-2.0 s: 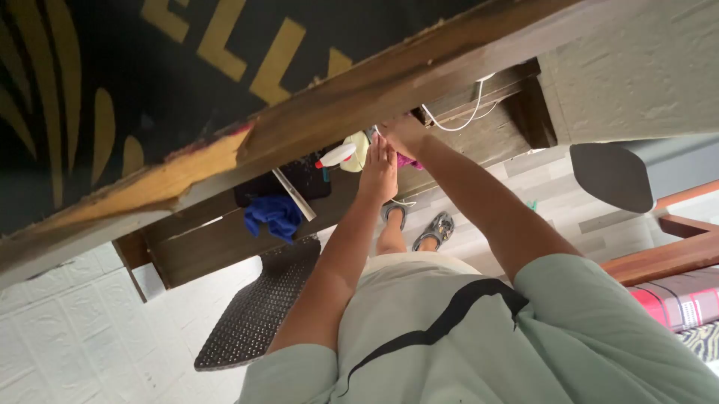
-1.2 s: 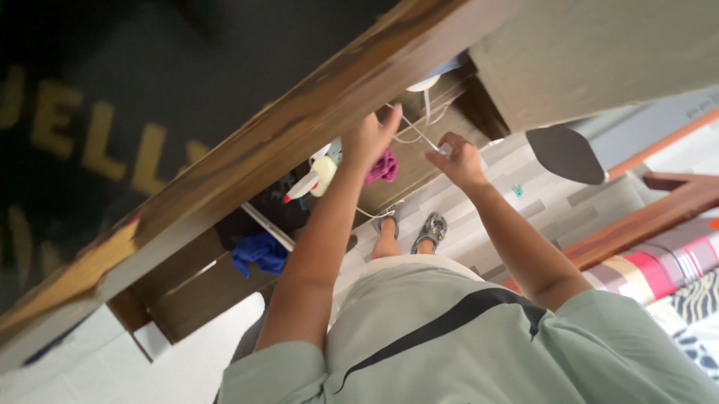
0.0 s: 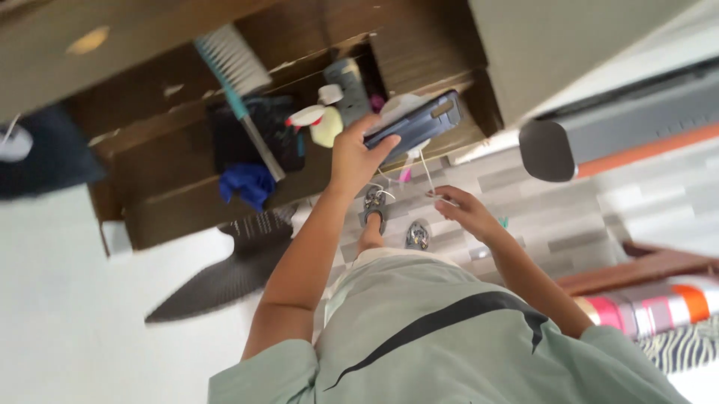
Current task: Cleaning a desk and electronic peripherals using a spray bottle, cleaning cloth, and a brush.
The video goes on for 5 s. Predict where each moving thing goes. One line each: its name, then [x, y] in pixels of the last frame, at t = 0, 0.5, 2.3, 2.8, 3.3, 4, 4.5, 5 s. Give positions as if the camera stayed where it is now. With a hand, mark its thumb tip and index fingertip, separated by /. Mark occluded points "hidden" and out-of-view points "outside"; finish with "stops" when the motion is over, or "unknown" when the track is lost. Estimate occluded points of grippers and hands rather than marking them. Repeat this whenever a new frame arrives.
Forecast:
dark blue smartphone: [413, 126] [312, 172] outside outside outside outside outside outside
white round lamp with cable: [404, 118] [300, 161] outside outside outside outside outside outside
left hand: [396, 138]/[383, 119] [298, 188]/[274, 170] outside outside outside outside outside outside
right hand: [438, 207]/[431, 196] [503, 207]/[487, 219] outside outside outside outside outside outside

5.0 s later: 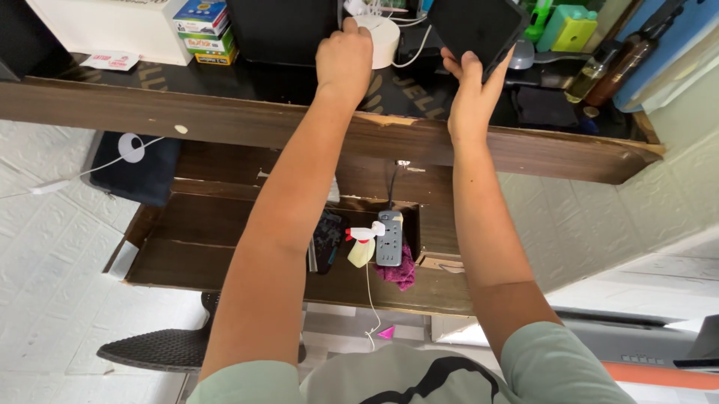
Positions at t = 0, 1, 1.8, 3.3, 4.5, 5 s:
dark blue smartphone: [476, 27] [505, 25] [416, 17] [408, 8] [403, 43] hidden
white round lamp with cable: [379, 40] [359, 38] [371, 27] [386, 46] [383, 46] hidden
left hand: [354, 57]/[353, 42] [414, 54]/[433, 31] [384, 59]/[386, 38] [371, 9]/outside [379, 53]/[361, 33] [368, 114]/[360, 114]
right hand: [470, 55]/[510, 27] [488, 52]/[527, 33] [407, 46]/outside [401, 29]/[411, 33] [398, 55]/[406, 37] unknown

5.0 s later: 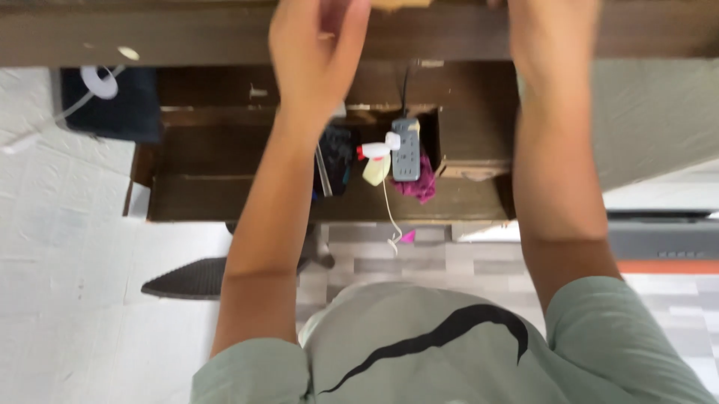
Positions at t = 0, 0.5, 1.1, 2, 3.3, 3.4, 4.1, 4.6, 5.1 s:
blue brush with white bristles: [326, 140] [318, 114] [443, 126] [453, 92] [461, 133] [450, 129] [458, 160] [464, 181] [464, 196]
left hand: [359, 7]/[347, 8] [333, 170]/[317, 167] [430, 227]/[425, 214] [416, 218]/[422, 210] [393, 206]/[399, 203] [389, 212]/[395, 210] [378, 234]/[384, 232] [380, 237]/[387, 235] [385, 241]/[392, 239]

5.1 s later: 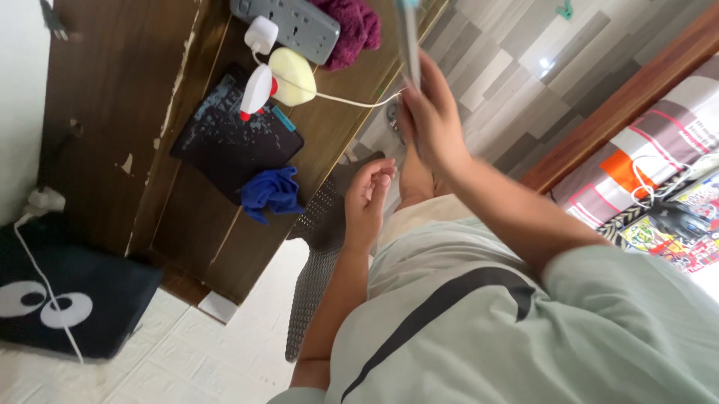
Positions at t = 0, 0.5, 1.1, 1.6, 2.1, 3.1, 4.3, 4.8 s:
blue brush with white bristles: [409, 13] [251, 11] hidden hidden hidden [457, 82] outside outside
gray power strip: [288, 21] [288, 21] [288, 21] [288, 21] [288, 21] [288, 21] [274, 11] [273, 5]
left hand: [387, 177]/[391, 162] [376, 171]/[379, 155] [356, 169]/[358, 153] [351, 175]/[354, 161] [380, 174]/[383, 157] [377, 173]/[367, 155] [316, 42]/[310, 35] [343, 48]/[325, 43]
right hand: [401, 88]/[405, 49] [276, 44]/[257, 2] [307, 8]/[306, 14] outside outside [513, 174]/[505, 162] [454, 121]/[442, 112] [503, 68]/[499, 43]

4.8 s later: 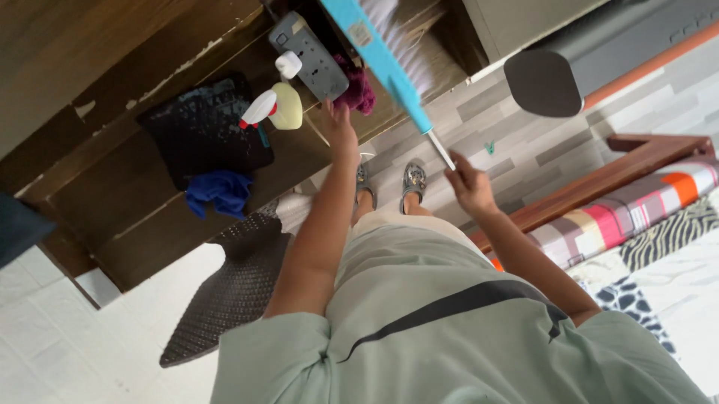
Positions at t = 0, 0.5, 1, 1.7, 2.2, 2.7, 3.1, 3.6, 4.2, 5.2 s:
blue brush with white bristles: [384, 58] [393, 17] [376, 21] [430, 113] [353, 91] [329, 89] stops
gray power strip: [309, 57] [309, 57] [309, 57] [320, 54] [328, 13] [345, 38] [347, 35] [348, 39] [375, 3] outside
white charger with cable: [289, 64] [289, 64] [289, 64] [306, 45] [284, 16] [326, 30] [324, 28] [329, 14] [448, 77] [480, 104]
left hand: [343, 108]/[329, 97] [320, 122]/[329, 122] [304, 72]/[322, 74] [324, 67]/[320, 72] [325, 27]/[340, 40] [361, 61]/[355, 65] [360, 72]/[356, 68] [360, 70]/[362, 66] [393, 30]/[398, 44] outside
right hand: [447, 172]/[449, 155] [426, 72]/[426, 40] [429, 113]/[427, 84] [498, 208]/[497, 188] [443, 140]/[431, 121] [387, 53]/[391, 18] [320, 49]/[329, 24] [321, 35]/[333, 9] [445, 79]/[452, 73] [473, 107]/[476, 102]

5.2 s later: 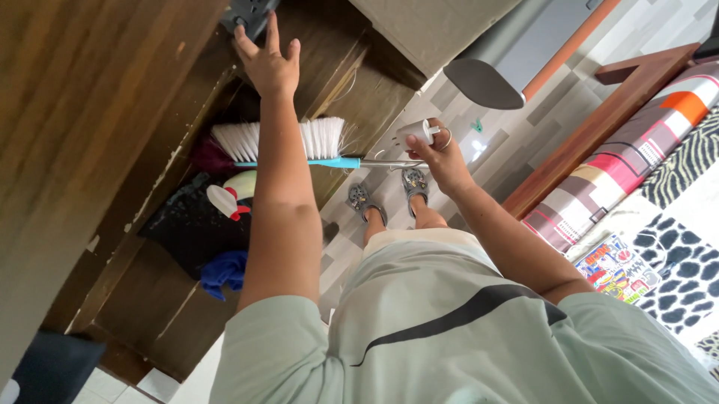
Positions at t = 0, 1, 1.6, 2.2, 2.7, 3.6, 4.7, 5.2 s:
gray power strip: [249, 13] [264, 19] [264, 19] [264, 19] [264, 19] [264, 19] [264, 19] hidden
white charger with cable: [416, 135] [405, 183] [439, 295] [474, 297] [551, 266] [596, 338] hidden hidden
left hand: [295, 41]/[271, 14] [405, 207]/[422, 182] [436, 320]/[451, 299] [471, 325]/[489, 314] [553, 305]/[568, 293] [576, 353]/[594, 346] [508, 300]/[515, 283] [350, 241]/[328, 222]
right hand: [412, 138]/[415, 128] [451, 218]/[442, 219] [475, 258]/[477, 253] [485, 284]/[478, 279] [504, 307]/[493, 305] [595, 337]/[593, 338] [518, 270]/[530, 261] [408, 188]/[405, 161]

